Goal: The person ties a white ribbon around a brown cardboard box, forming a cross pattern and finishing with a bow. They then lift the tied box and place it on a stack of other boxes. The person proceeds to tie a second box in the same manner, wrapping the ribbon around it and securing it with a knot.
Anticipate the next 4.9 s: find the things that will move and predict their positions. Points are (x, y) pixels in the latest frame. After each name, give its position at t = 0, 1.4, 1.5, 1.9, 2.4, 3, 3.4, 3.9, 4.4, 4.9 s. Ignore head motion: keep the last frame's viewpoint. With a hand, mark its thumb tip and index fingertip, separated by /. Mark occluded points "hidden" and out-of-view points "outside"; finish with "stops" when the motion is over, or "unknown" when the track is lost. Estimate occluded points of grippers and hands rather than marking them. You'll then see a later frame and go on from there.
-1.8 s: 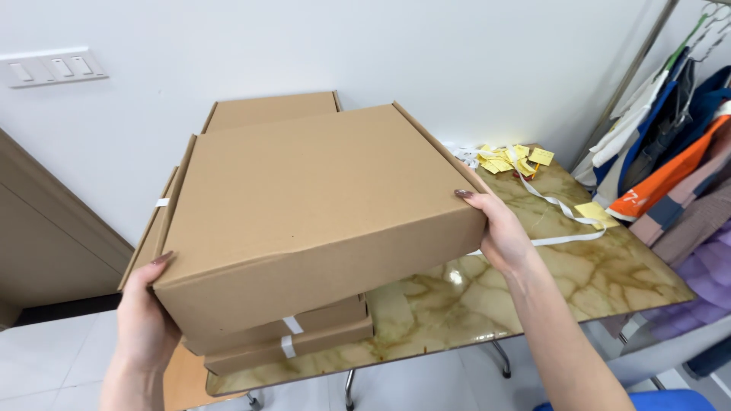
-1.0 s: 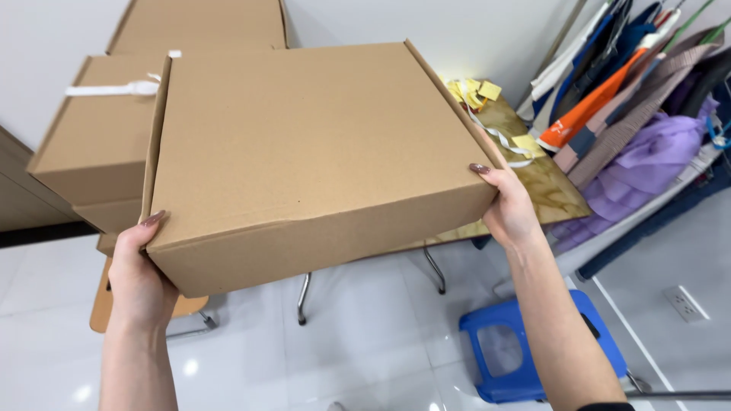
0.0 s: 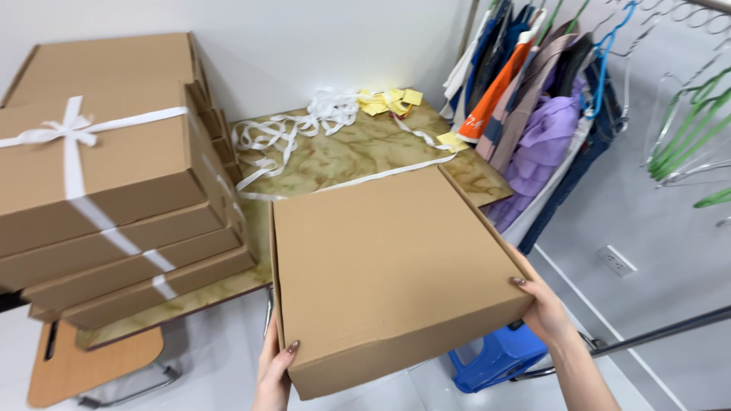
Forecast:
brown cardboard box: (388, 276) (371, 159) (373, 158) (369, 153) (368, 165) (367, 176) (367, 187) stops
white ribbon: (360, 180) (360, 180) (360, 180) (360, 180) (360, 180) (303, 152) (296, 142) (302, 135) (313, 108) (323, 73)
left hand: (294, 346)/(281, 306) (333, 174)/(321, 166) (335, 170)/(320, 163) (340, 160)/(323, 161) (306, 175)/(313, 190) (281, 195)/(275, 207) (272, 191)/(273, 191) (262, 176)/(268, 178) (281, 136)/(285, 141) (289, 112)/(293, 115)
right hand: (518, 282)/(506, 246) (441, 151)/(437, 139) (437, 149)/(434, 138) (431, 145)/(426, 135) (428, 145)/(425, 145) (399, 138)/(409, 130) (398, 135)/(410, 131) (447, 146)/(451, 152) (451, 149)/(449, 151) (450, 113)/(447, 115)

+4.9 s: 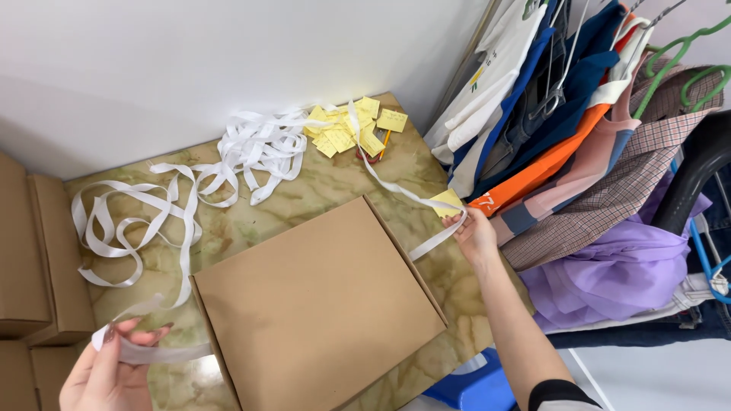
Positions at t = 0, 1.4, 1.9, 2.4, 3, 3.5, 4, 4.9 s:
white ribbon: (160, 355) (138, 329) (162, 290) (242, 239) (317, 290) (329, 297) (326, 299) (296, 315)
left hand: (115, 334)/(132, 325) (152, 375)/(168, 357) (179, 371)/(206, 359) (303, 292)/(294, 308) (266, 307)/(268, 304) (271, 340)/(248, 341) (257, 354)/(254, 357) (219, 375)/(211, 383)
right hand: (465, 210)/(459, 214) (348, 202)/(338, 188) (232, 303)/(241, 297) (269, 352)/(244, 317) (416, 240)/(408, 275) (451, 209)/(437, 239) (453, 186)/(437, 214) (429, 146)/(423, 165)

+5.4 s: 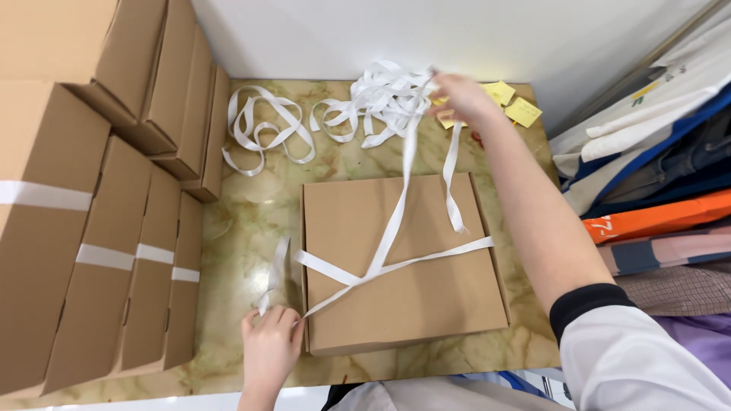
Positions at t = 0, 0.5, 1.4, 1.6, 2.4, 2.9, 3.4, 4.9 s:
white ribbon: (372, 272) (368, 275) (388, 268) (388, 265) (395, 273) (408, 256) (403, 242) (407, 254)
left hand: (299, 320)/(295, 329) (302, 322)/(303, 335) (340, 389)/(322, 387) (335, 383)/(327, 385) (403, 249)/(390, 254) (419, 218)/(407, 222) (411, 188)/(404, 190) (420, 181)/(404, 198)
right hand: (436, 75)/(431, 83) (363, 283)/(374, 305) (372, 288)/(369, 293) (378, 289)/(378, 294) (394, 327)/(390, 328) (413, 326)/(411, 335) (410, 318)/(408, 331) (419, 322)/(417, 341)

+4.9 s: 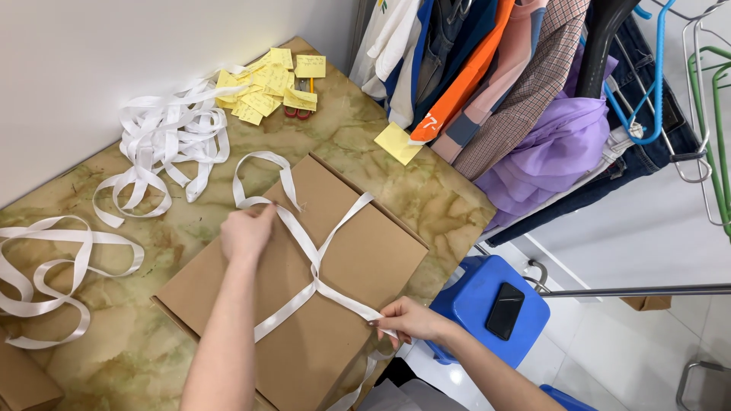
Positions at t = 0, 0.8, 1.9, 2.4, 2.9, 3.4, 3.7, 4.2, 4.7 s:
white ribbon: (315, 277) (315, 263) (360, 218) (388, 199) (346, 235) (356, 251) (355, 253) (353, 255) (351, 263)
left hand: (273, 204)/(271, 230) (258, 194)/(260, 192) outside/(108, 65) (53, 47)/(112, 130) outside/(25, 134) (139, 193)/(139, 196) (243, 222)/(237, 211) (306, 239)/(305, 242) (291, 236)/(298, 243)
right hand: (370, 322)/(380, 339) (424, 323)/(428, 335) (512, 150)/(501, 171) (483, 165)/(469, 190) (453, 254)/(447, 271) (482, 295)/(496, 312) (467, 323)/(479, 326) (367, 298)/(382, 280) (359, 294)/(367, 301)

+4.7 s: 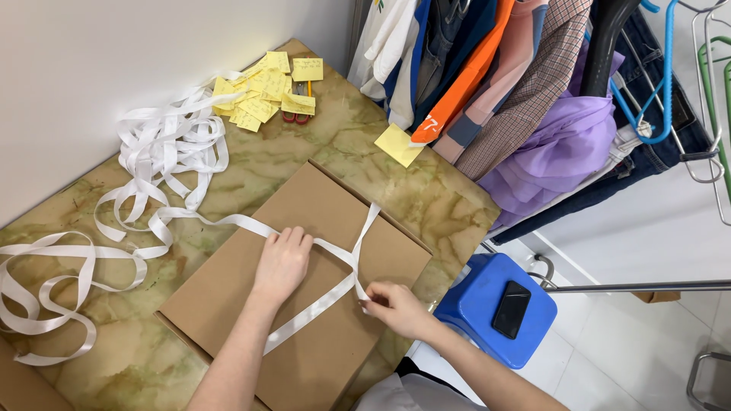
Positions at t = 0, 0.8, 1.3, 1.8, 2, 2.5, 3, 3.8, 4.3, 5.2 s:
brown cardboard box: (297, 292) (297, 292) (297, 292) (297, 292) (297, 292) (297, 292) (293, 296) (284, 284) (276, 286) (277, 277)
white ribbon: (354, 269) (319, 295) (310, 306) (306, 298) (306, 296) (305, 296) (312, 288) (308, 267) stops
left hand: (293, 245)/(300, 252) (223, 239)/(231, 247) (219, 242)/(229, 239) (220, 237)/(227, 234) (220, 235)/(227, 232) (221, 232)/(227, 229) (218, 322)/(173, 321) (263, 410)/(220, 410) (221, 379)/(188, 373) (253, 398)/(210, 387)
right hand: (363, 302)/(371, 310) (316, 316)/(324, 329) (315, 323)/(328, 338) (334, 337)/(344, 352) (354, 345)/(366, 365) (360, 353)/(373, 377) (368, 341)/(371, 356) (409, 255)/(407, 257) (332, 200)/(337, 176) (348, 205)/(348, 196)

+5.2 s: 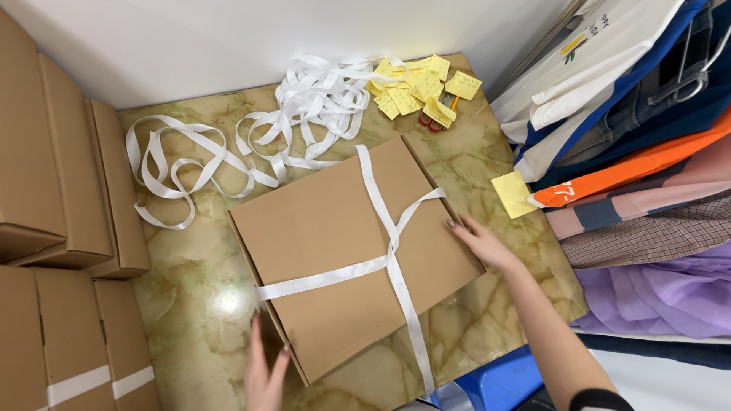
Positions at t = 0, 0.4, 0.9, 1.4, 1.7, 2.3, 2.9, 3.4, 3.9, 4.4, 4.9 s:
brown cardboard box: (354, 253) (354, 250) (351, 248) (341, 246) (338, 238) (344, 214) (339, 197) (325, 189) (336, 234) (341, 243) (341, 244)
white ribbon: (391, 256) (391, 252) (381, 221) (376, 208) (375, 198) (357, 153) (383, 176) (376, 189) (373, 240) (379, 252) (376, 251)
left hand: (288, 347)/(255, 315) (310, 360)/(281, 331) (281, 392)/(231, 316) (248, 301)/(213, 264) (243, 273)/(225, 245) (205, 216)/(215, 204) (218, 243)/(228, 226) (257, 242)/(222, 208) (253, 234)/(247, 233) (264, 236)/(267, 239) (262, 236)/(270, 242)
right hand: (452, 224)/(451, 215) (469, 246)/(459, 239) (478, 215)/(467, 218) (473, 193)/(464, 203) (494, 178)/(468, 191) (452, 103)/(423, 105) (439, 128)/(419, 130) (454, 121)/(427, 127) (452, 168)/(432, 173) (427, 231)/(441, 189) (418, 220)/(439, 181)

